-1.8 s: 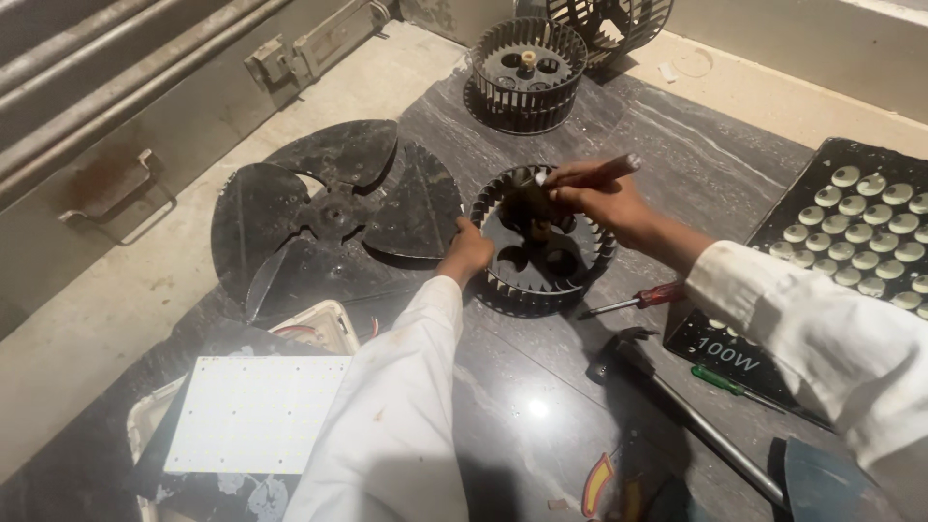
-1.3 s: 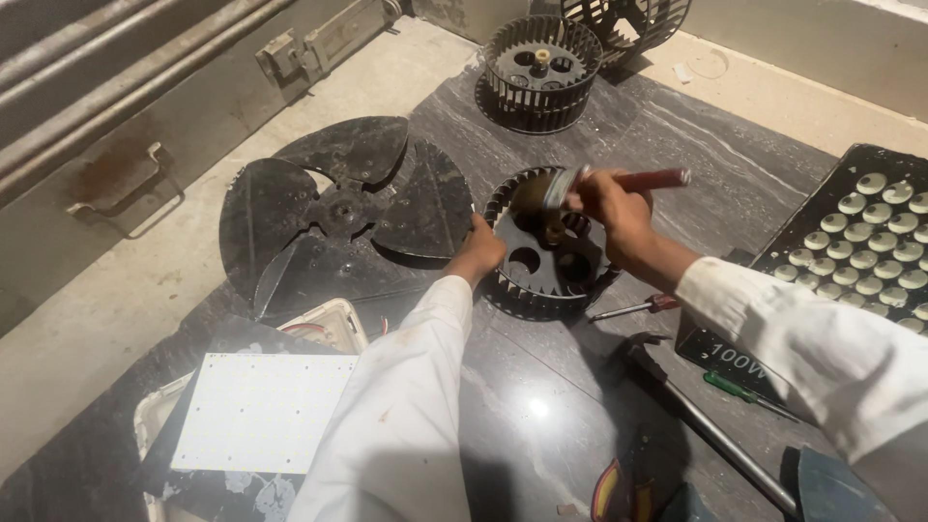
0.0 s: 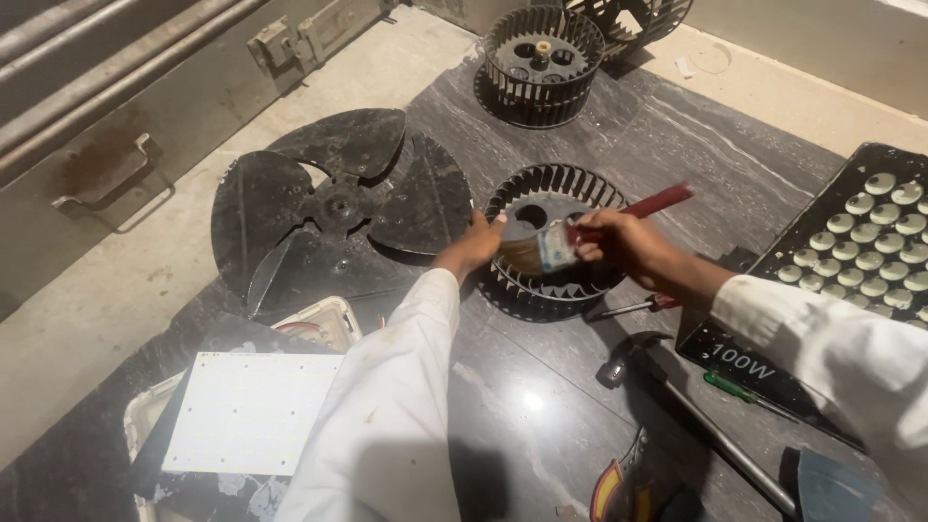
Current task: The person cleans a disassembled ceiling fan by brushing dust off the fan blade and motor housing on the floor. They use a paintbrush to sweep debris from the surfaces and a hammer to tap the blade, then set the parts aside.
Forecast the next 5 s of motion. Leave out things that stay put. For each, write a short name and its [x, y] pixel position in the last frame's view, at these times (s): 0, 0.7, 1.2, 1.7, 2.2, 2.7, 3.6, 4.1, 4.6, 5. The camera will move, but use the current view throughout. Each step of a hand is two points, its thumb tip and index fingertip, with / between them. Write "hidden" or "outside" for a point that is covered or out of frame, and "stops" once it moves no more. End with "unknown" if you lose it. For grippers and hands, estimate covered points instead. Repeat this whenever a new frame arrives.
black blower wheel: [557, 242] [560, 245] [564, 252] [559, 253] [543, 224] [541, 202] [562, 180] [553, 177] [567, 165] [565, 168]
paintbrush with red handle: [587, 232] [595, 189] [601, 191] [603, 238] [593, 185] [592, 202] [578, 242] [596, 221] [600, 236] [598, 222]
left hand: [502, 214]/[474, 206] [506, 217]/[483, 206] [511, 217]/[490, 202] [504, 217]/[490, 204] [506, 154]/[503, 147] [564, 191]/[535, 131] [575, 220]/[557, 150] [518, 213]/[505, 125] [549, 202]/[533, 111] [544, 203]/[528, 111]
right hand: [580, 217]/[570, 222] [600, 186]/[589, 191] [608, 186]/[596, 191] [590, 231]/[581, 248] [577, 204]/[560, 192] [583, 222]/[571, 221] [573, 247]/[567, 242] [587, 233]/[581, 228] [602, 223]/[588, 221] [598, 230]/[581, 229]

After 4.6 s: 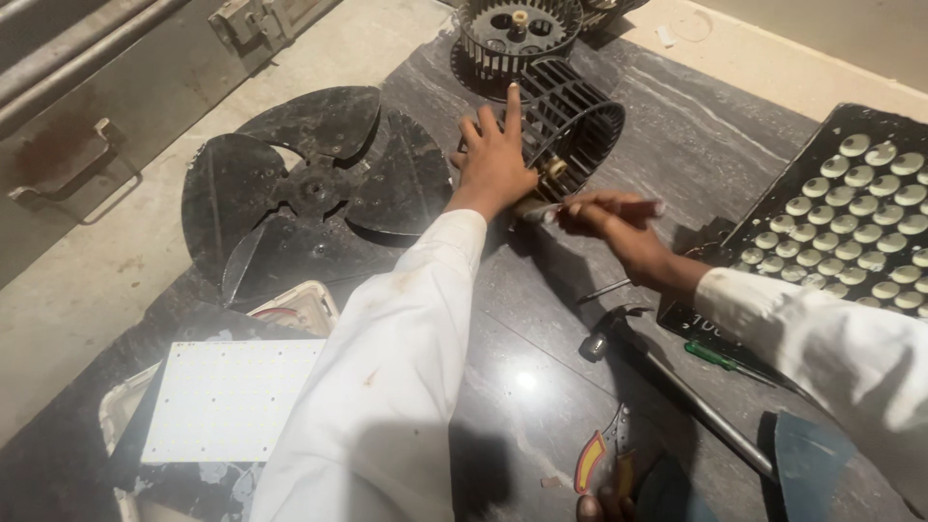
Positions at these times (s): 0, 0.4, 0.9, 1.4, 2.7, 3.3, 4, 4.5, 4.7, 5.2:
black blower wheel: [548, 141] [546, 144] [539, 147] [530, 146] stops
paintbrush with red handle: [583, 212] [581, 198] [586, 179] [575, 197] [558, 205] [550, 203] [581, 175] [558, 178] [558, 177] [576, 155]
left hand: [531, 179]/[512, 85] [526, 180]/[507, 86] [503, 186]/[479, 94] [491, 190]/[470, 101] [484, 197]/[453, 114] [481, 199]/[450, 118] [485, 194]/[460, 113] stops
right hand: [585, 198]/[571, 197] [581, 206]/[564, 206] [568, 187]/[559, 181] [562, 192]/[551, 188] [552, 201]/[541, 196] [541, 208]/[531, 211] [574, 173]/[568, 180] [555, 182]/[551, 186] [552, 183]/[550, 186] [565, 165]/[560, 169]

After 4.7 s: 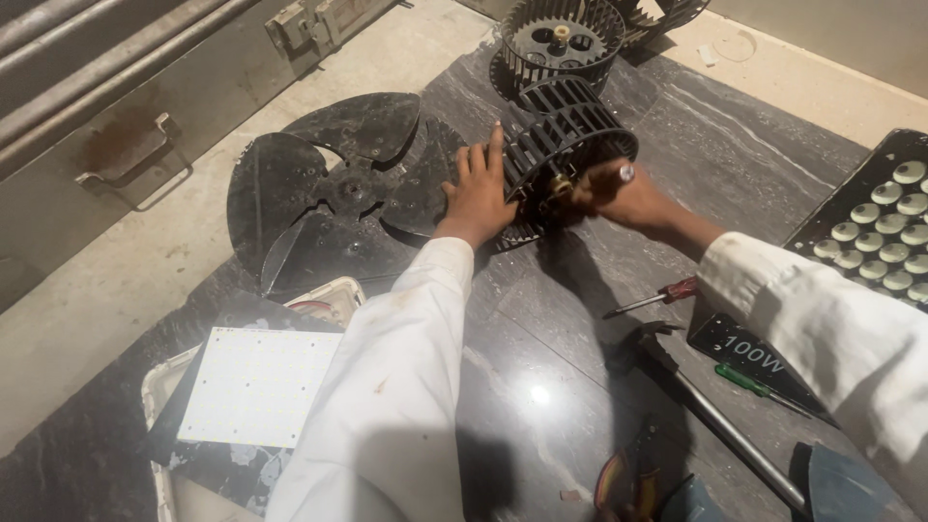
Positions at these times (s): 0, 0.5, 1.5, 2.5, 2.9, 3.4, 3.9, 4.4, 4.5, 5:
black blower wheel: [560, 160] [557, 159] [554, 163] [550, 157] [550, 162] [549, 165] [573, 159] [606, 231] stops
paintbrush with red handle: [589, 190] [609, 169] [594, 199] [532, 190] [566, 194] [597, 214] [634, 195] [741, 91] [719, 75] [610, 177]
left hand: [519, 206]/[497, 123] [518, 204]/[496, 123] [508, 217]/[482, 139] [511, 213]/[483, 141] [509, 221]/[477, 145] [507, 221]/[475, 146] [529, 213]/[513, 120] [524, 228]/[601, 233] [508, 257]/[579, 264] [503, 249]/[524, 219]
right hand: [582, 196]/[581, 199] [597, 179]/[591, 182] [575, 196]/[568, 199] [532, 208]/[538, 206] [549, 201]/[550, 214] [583, 218]/[577, 229] [624, 192]/[625, 211] [728, 73]/[719, 83] [692, 70]/[682, 82] [604, 172]/[608, 187]

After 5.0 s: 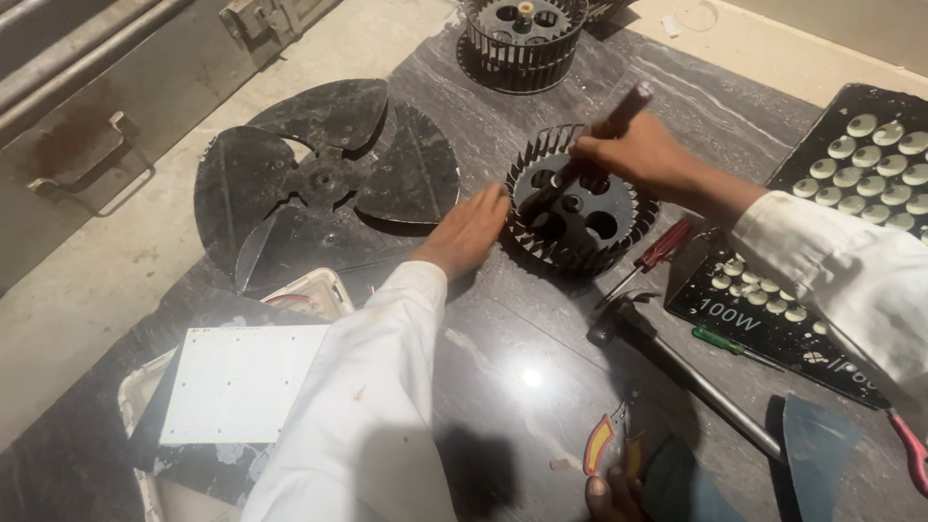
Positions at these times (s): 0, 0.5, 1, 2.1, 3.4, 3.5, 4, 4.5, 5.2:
black blower wheel: [580, 203] [577, 203] [582, 212] [591, 233] [588, 232] [589, 234] [587, 232] [580, 228] [579, 229]
paintbrush with red handle: [583, 154] [575, 165] [560, 141] [570, 150] [604, 109] [605, 115] [623, 131] [580, 232] [593, 189]
left hand: [483, 233]/[502, 201] [518, 203]/[511, 205] [515, 224]/[506, 214] [522, 225]/[510, 194] [521, 215]/[507, 185] [521, 216]/[507, 186] [518, 213]/[504, 185] [513, 215]/[498, 181] [516, 212]/[506, 182]
right hand: [576, 148]/[581, 164] [586, 163]/[575, 164] [554, 145]/[559, 156] [566, 151]/[573, 164] [597, 102]/[595, 108] [601, 103]/[603, 109] [609, 120]/[612, 138] [580, 226]/[574, 216] [592, 183]/[586, 188]

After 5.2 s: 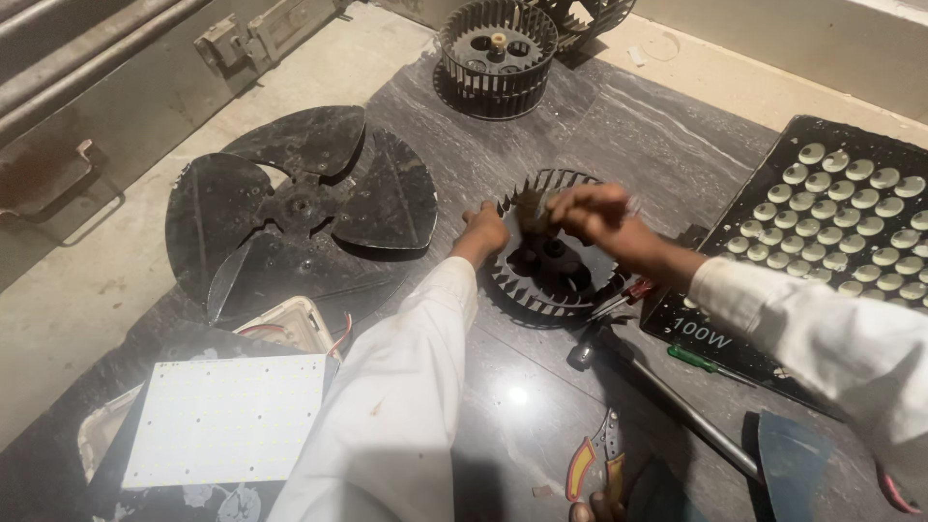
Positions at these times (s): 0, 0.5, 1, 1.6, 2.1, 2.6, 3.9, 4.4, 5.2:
black blower wheel: [558, 248] [561, 252] [562, 252] [561, 253] [531, 246] [525, 250] [539, 262] [550, 269] [545, 268]
paintbrush with red handle: [568, 210] [563, 160] [547, 172] [537, 178] [543, 192] [529, 186] [534, 172] [530, 178] [541, 171]
left hand: [496, 233]/[486, 203] [495, 234]/[486, 203] [497, 237]/[485, 204] [500, 228]/[490, 207] [473, 205]/[455, 208] [479, 251]/[460, 248] [472, 239]/[457, 221] [481, 242]/[466, 222] [480, 239]/[464, 221]
right hand: [568, 205]/[562, 210] [553, 170]/[546, 175] [548, 172]/[543, 183] [534, 182]/[532, 196] [533, 192]/[518, 190] [532, 210]/[511, 199] [533, 170]/[525, 177] [524, 162]/[521, 172] [529, 161]/[526, 168]

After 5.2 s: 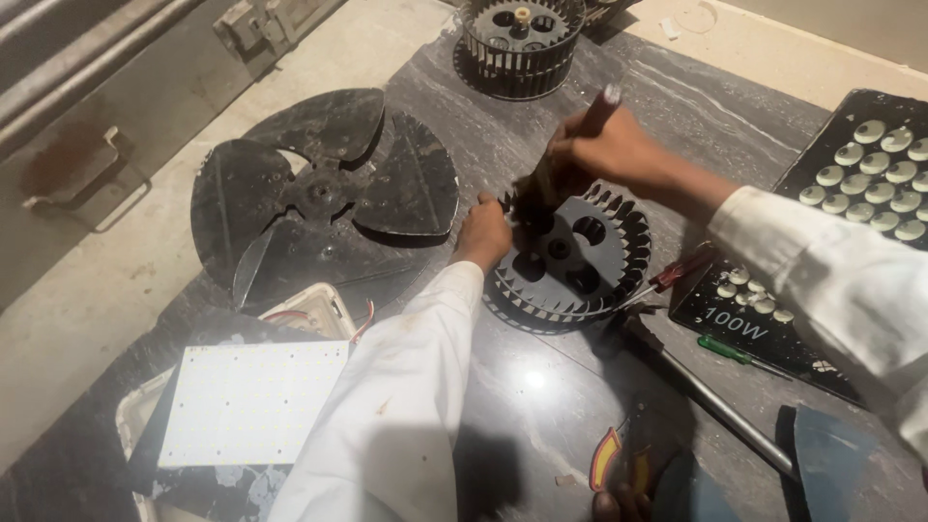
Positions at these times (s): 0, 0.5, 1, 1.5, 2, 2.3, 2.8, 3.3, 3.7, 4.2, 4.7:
paintbrush with red handle: [566, 154] [572, 152] [558, 158] [551, 144] [540, 159] [547, 141] [550, 159] [576, 168] [565, 162] [561, 175] [586, 146]
right hand: [553, 144]/[550, 151] [567, 155]/[561, 161] [555, 145]/[551, 154] [543, 146]/[542, 158] [533, 153]/[535, 157] [535, 154]/[538, 161] [546, 131]/[554, 144] [576, 157]/[573, 163] [560, 145]/[563, 149] [557, 150]/[565, 158] [579, 129]/[580, 137]

